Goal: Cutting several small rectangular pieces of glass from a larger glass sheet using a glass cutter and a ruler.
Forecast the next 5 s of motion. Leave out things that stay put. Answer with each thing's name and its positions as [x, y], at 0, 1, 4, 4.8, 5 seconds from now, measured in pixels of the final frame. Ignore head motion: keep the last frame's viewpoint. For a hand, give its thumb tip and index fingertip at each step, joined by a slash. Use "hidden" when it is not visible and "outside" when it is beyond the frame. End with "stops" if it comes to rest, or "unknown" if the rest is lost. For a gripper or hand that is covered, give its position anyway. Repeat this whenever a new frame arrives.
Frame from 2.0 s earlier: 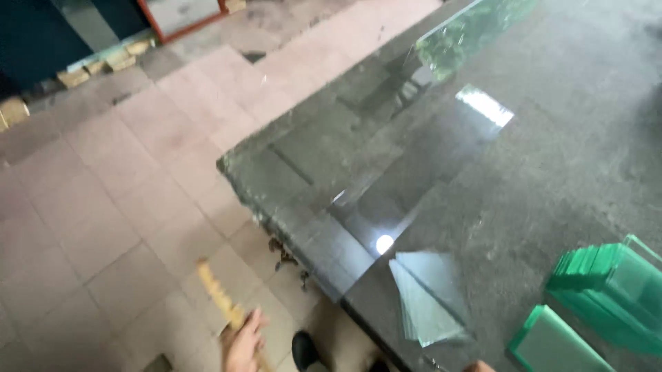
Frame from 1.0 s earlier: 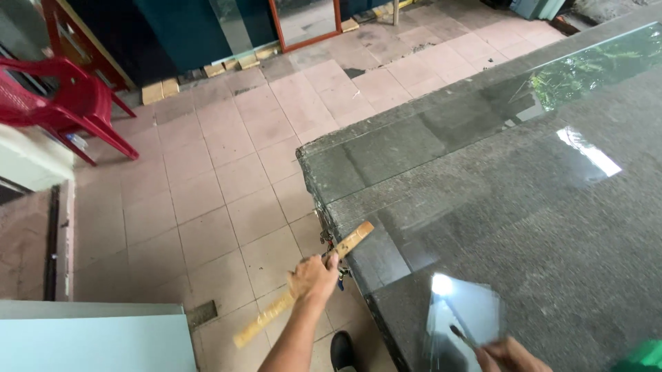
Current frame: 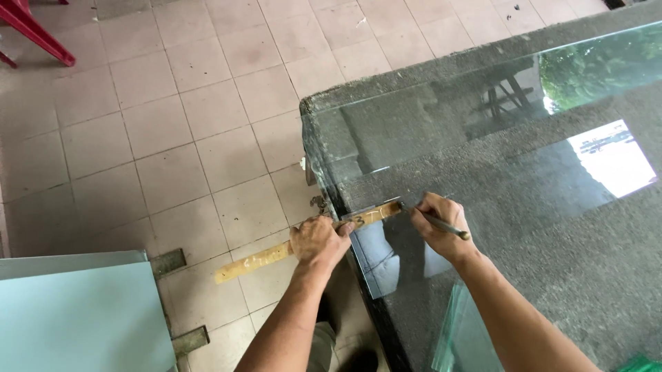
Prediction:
wooden ruler: [310, 242] [346, 257] [282, 324] [303, 239] [302, 239]
metal glass cutter: [438, 222] hidden [490, 356] [460, 249] [433, 218]
left hand: [354, 228]/[331, 244] [363, 239]/[356, 243] [280, 331]/[279, 339] [342, 223]/[327, 235] [343, 225]/[325, 236]

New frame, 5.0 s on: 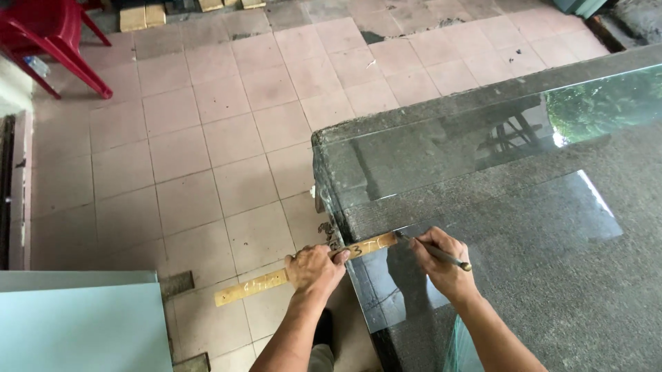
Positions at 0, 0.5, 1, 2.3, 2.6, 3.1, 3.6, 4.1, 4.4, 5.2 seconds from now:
wooden ruler: [308, 268] [310, 269] [323, 317] [373, 302] [313, 291] [317, 265] [312, 264] [314, 268] [320, 296] [289, 298]
metal glass cutter: [434, 251] [429, 252] [453, 304] [456, 317] [547, 357] [509, 297] [439, 246] [434, 254] [448, 286] [418, 283]
shorter clear glass strip: [481, 248] [481, 248] [481, 248] [481, 248] [481, 248] [481, 248] [481, 248] [481, 248] [481, 248] [437, 249]
small clear glass rectangle: hidden hidden hidden [409, 344] [501, 351] hidden hidden hidden hidden hidden
left hand: [348, 255]/[331, 265] [349, 254]/[331, 265] [363, 302]/[347, 313] [393, 316]/[388, 318] [336, 266]/[327, 280] [354, 250]/[337, 261] [353, 250]/[332, 261] [354, 254]/[338, 262] [360, 282]/[346, 293] [310, 282]/[307, 282]
right hand: [413, 243]/[419, 246] [410, 245]/[420, 247] [431, 293]/[441, 297] [439, 332]/[441, 337] [520, 358]/[516, 365] [496, 276]/[475, 286] [416, 238]/[420, 242] [415, 245]/[423, 251] [426, 274]/[435, 277] [454, 287]/[445, 252]

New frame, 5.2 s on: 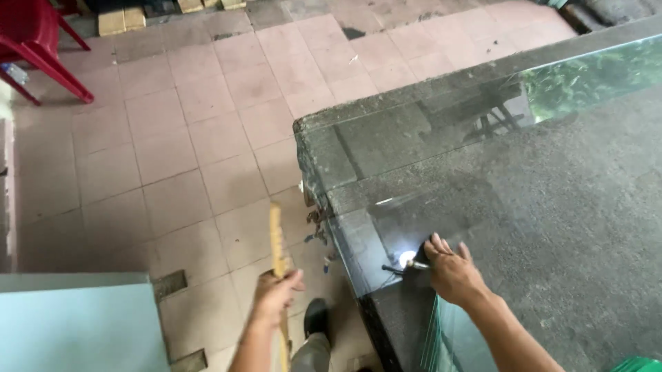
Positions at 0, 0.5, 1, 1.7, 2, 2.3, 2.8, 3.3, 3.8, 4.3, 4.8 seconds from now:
wooden ruler: [280, 289] [364, 304] [299, 257] [301, 248] [301, 249] [304, 258] [322, 317] [328, 266] [346, 289] [299, 264] [299, 245]
metal glass cutter: [408, 268] hidden hidden [417, 223] [414, 228] [422, 241] [447, 309] [444, 252] [416, 295] [541, 333] [426, 225]
shorter clear glass strip: [424, 232] [420, 236] [420, 236] [420, 236] [420, 236] [420, 236] [420, 236] [407, 242] stops
small clear glass rectangle: hidden hidden hidden hidden hidden hidden hidden hidden [386, 323] [492, 338] hidden
left hand: [301, 273]/[299, 273] [386, 316]/[367, 314] [332, 236]/[319, 249] [336, 234]/[319, 245] [337, 233]/[321, 245] [339, 242]/[325, 251] [358, 301]/[342, 308] [343, 255]/[338, 257] [355, 303]/[350, 300] [328, 242]/[316, 252] [335, 228]/[316, 244]
right hand: [443, 270]/[433, 236] [472, 324]/[459, 324] unknown

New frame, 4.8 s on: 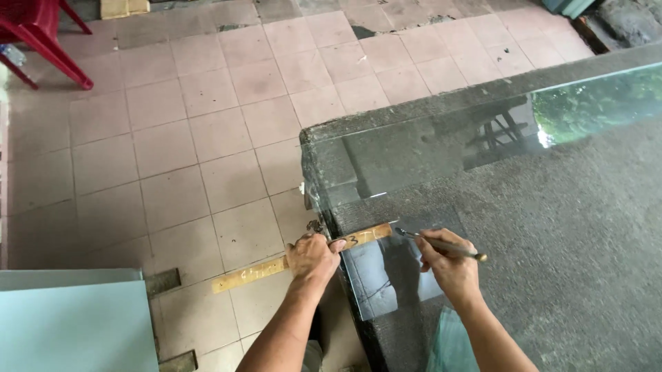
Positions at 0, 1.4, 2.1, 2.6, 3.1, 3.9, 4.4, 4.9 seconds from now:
wooden ruler: [304, 257] [323, 307] [320, 292] [296, 294] [373, 310] [295, 288] [309, 262] [308, 262]
metal glass cutter: [443, 245] [453, 296] [433, 285] [400, 294] [410, 277] [426, 250] [422, 243] [433, 243]
shorter clear glass strip: [403, 260] [403, 260] [393, 268] [374, 270] [396, 264] [390, 262] [387, 267] [389, 271]
left hand: [343, 240]/[322, 256] [362, 289]/[345, 301] [338, 276]/[333, 280] [310, 285]/[311, 292] [381, 320]/[377, 317] [321, 269]/[310, 281] [343, 244]/[328, 257] [344, 245]/[328, 256]
right hand: [419, 238]/[419, 236] [432, 286]/[440, 288] [459, 291]/[443, 259] [427, 297]/[417, 271] [437, 349]/[434, 345] [416, 267]/[435, 257] [414, 260]/[433, 251] [414, 232]/[413, 237]

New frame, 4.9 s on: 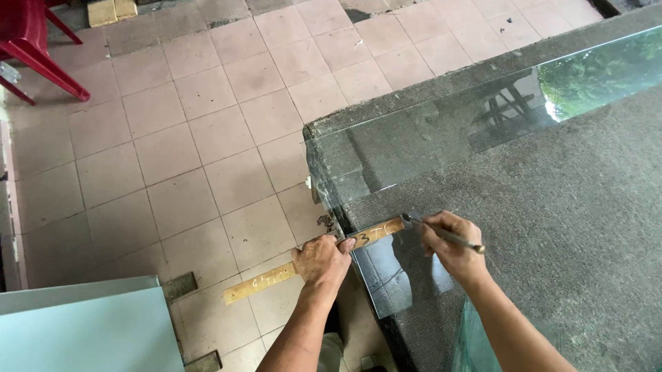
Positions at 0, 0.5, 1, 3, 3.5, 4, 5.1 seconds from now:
wooden ruler: [316, 259] [316, 263] [329, 312] hidden hidden [369, 364] [542, 298]
metal glass cutter: [445, 234] [442, 240] [460, 289] outside outside outside [631, 352]
loose stack of small glass rectangles: [488, 341] [488, 341] [488, 341] [488, 341] [488, 341] [488, 341] [457, 366]
left hand: [352, 240]/[336, 251] [353, 243]/[336, 252] [362, 281]/[346, 292] unknown
right hand: [425, 223]/[424, 228] [418, 231]/[428, 235] [434, 275]/[443, 277] outside outside outside [499, 361]/outside

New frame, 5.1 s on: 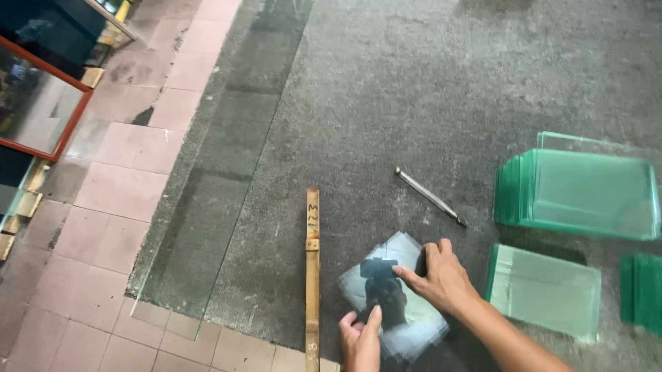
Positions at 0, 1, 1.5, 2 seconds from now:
loose stack of small glass rectangles: [395, 297] [402, 293] [388, 274] [424, 268]
left hand: [378, 310]/[352, 316] [382, 281]/[375, 285] [388, 292]/[357, 229] [398, 294]/[378, 238]
right hand: [399, 272]/[428, 260] [402, 299]/[412, 271] [414, 313]/[422, 270] [412, 315]/[466, 273]

